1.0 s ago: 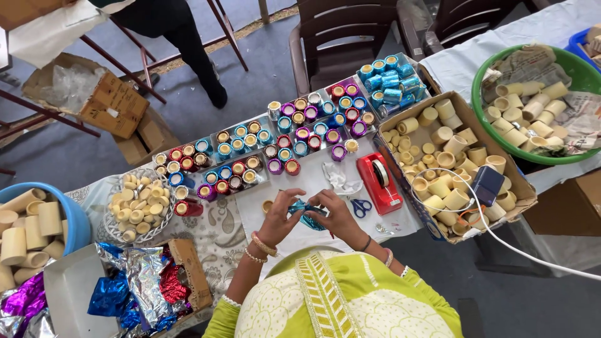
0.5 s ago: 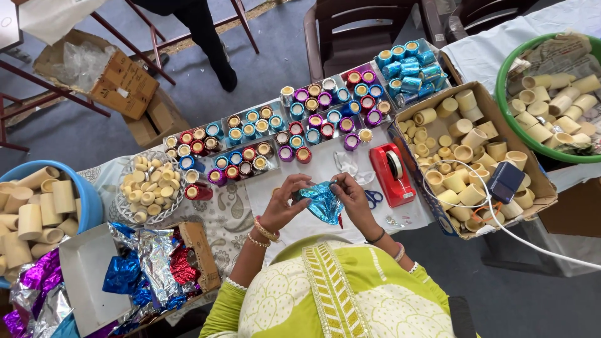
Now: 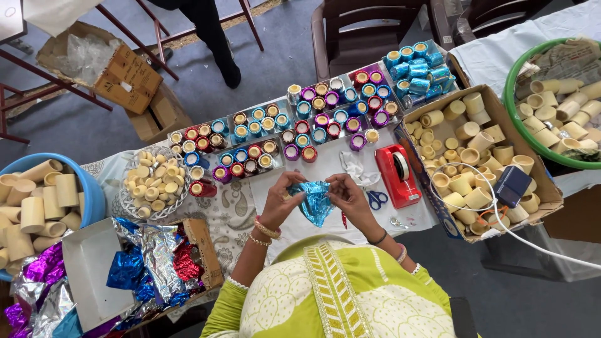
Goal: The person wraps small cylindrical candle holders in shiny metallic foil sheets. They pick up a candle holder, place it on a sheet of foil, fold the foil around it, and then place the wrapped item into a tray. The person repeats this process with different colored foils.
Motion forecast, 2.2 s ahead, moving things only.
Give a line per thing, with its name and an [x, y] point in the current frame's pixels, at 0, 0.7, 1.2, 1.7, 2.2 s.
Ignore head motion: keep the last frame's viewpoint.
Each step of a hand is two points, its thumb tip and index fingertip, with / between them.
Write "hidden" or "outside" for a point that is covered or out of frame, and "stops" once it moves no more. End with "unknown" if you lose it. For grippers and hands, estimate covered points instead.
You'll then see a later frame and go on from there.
blue metallic foil sheet: [315, 201] [314, 202] [319, 204] [319, 187] [312, 198]
right hand: [327, 198]/[327, 182] [322, 198]/[323, 187] [323, 199]/[319, 190] [340, 181]/[338, 175] [323, 190]/[319, 191]

